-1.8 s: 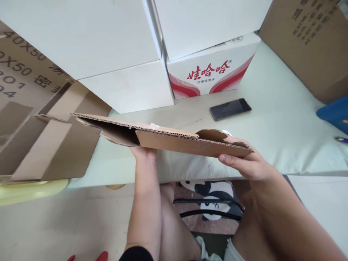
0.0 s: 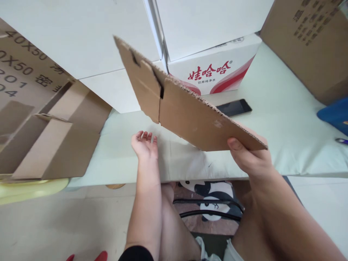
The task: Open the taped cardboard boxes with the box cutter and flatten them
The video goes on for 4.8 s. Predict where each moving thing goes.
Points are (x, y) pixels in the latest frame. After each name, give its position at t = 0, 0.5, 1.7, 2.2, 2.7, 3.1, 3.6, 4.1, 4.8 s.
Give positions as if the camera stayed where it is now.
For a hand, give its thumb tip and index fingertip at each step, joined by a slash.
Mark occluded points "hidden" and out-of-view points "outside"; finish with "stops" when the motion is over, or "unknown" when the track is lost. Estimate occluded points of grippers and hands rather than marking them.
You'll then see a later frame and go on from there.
small brown cardboard box: (182, 109) (188, 91) (210, 83) outside (292, 56) (280, 57) (270, 48) (270, 46) (266, 75)
left hand: (140, 133)/(140, 133) (184, 135)/(173, 123) unknown
right hand: (226, 141)/(222, 124) (227, 138)/(221, 119) (200, 145)/(196, 137) (290, 111)/(278, 110) (272, 106)/(267, 108) (262, 97)/(267, 101) (249, 86)/(251, 90) (244, 93)/(250, 88) (177, 152)/(174, 140)

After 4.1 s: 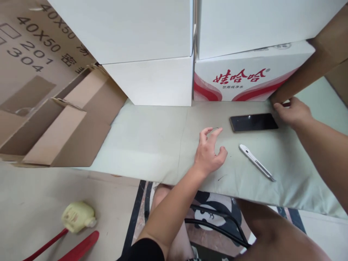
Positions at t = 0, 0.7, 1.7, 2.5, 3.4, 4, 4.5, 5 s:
small brown cardboard box: (318, 58) (307, 88) stops
small brown cardboard box: (60, 134) (60, 134) (45, 143) (118, 138) (177, 140) (201, 138) (197, 139) (202, 142)
left hand: (221, 147)/(221, 130) (179, 135)/(177, 124) (43, 176)/(35, 180) outside (156, 144)/(160, 139) (170, 140)/(172, 127) (172, 137)/(163, 125) (180, 137)/(175, 134)
right hand: (273, 106)/(281, 102) (188, 157)/(187, 144) (69, 158)/(52, 147) (122, 153)/(117, 150) (172, 177)/(162, 166) (245, 142)/(239, 130) (239, 151)/(224, 140) (233, 144)/(244, 129)

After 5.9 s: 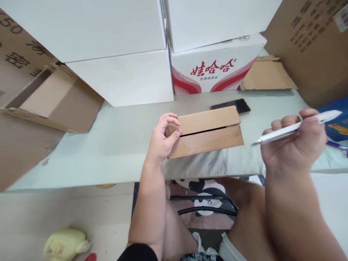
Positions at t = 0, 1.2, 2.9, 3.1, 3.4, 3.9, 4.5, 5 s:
small brown cardboard box: (206, 132) (198, 134) (210, 146) (207, 148) (212, 149) stops
white box cutter: (298, 127) (238, 138) (253, 131) (246, 132) (254, 131) (286, 153) (255, 150) (254, 152)
left hand: (181, 130)/(177, 128) (177, 131)/(163, 131) (177, 133)/(170, 137) (159, 122)/(159, 126) (203, 148)/(204, 138) stops
right hand: (299, 111)/(298, 123) (218, 154)/(229, 137) (235, 131)/(232, 128) (229, 134)/(226, 131) (234, 130)/(234, 125) (318, 137)/(260, 152) (239, 144)/(236, 152) (241, 148)/(239, 156)

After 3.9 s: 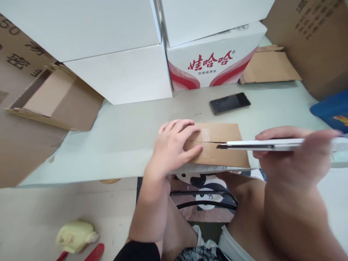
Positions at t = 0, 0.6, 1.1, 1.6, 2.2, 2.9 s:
small brown cardboard box: (209, 145) (210, 146) (210, 145) (211, 144) (206, 138) (204, 139)
white box cutter: (280, 145) (250, 143) (249, 145) (301, 141) hidden hidden
left hand: (200, 144)/(199, 132) (200, 144)/(199, 132) (201, 144)/(199, 132) (192, 139)/(194, 130) (162, 124)/(163, 132) (172, 136)/(179, 140)
right hand: (309, 127)/(254, 145) (234, 138)/(232, 146) (235, 142)/(234, 150) (258, 124)/(255, 123) (252, 125)/(246, 135) (238, 130)/(224, 133)

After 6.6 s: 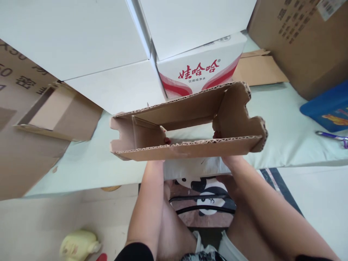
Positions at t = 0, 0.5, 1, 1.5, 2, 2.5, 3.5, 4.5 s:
small brown cardboard box: (188, 127) (140, 180) (182, 115) outside outside (296, 47) (231, 81) hidden
small brown cardboard box: (61, 114) (61, 114) (61, 114) (61, 114) (61, 114) (61, 114) (61, 114) (70, 118)
right hand: (221, 130)/(213, 123) (200, 166)/(184, 149) (202, 146)/(197, 141) (271, 117)/(262, 114) (262, 108)/(252, 109) (260, 109)/(254, 105) (202, 148)/(202, 145) (45, 138)/(56, 141)

